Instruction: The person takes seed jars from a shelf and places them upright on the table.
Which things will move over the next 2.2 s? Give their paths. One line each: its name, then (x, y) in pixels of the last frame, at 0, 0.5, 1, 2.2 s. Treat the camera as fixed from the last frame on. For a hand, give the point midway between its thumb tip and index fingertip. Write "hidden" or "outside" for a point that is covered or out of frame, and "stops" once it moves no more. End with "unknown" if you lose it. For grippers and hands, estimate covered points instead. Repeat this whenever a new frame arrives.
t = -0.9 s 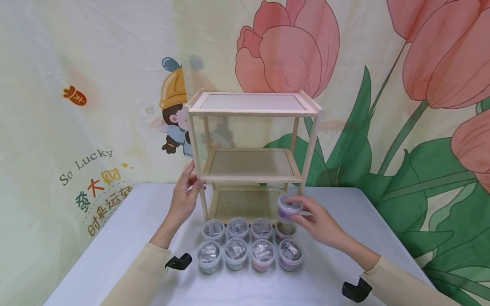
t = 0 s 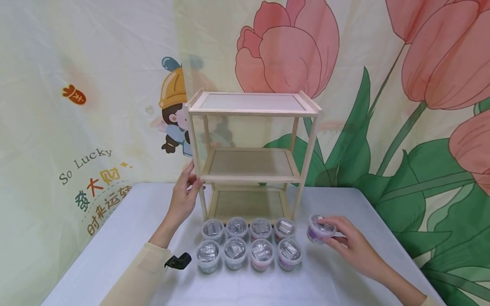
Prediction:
clear plastic seed jar with purple label: (320, 229) (321, 242) (319, 246) (316, 254)
right hand: (320, 232) (321, 245) (319, 251) (322, 257)

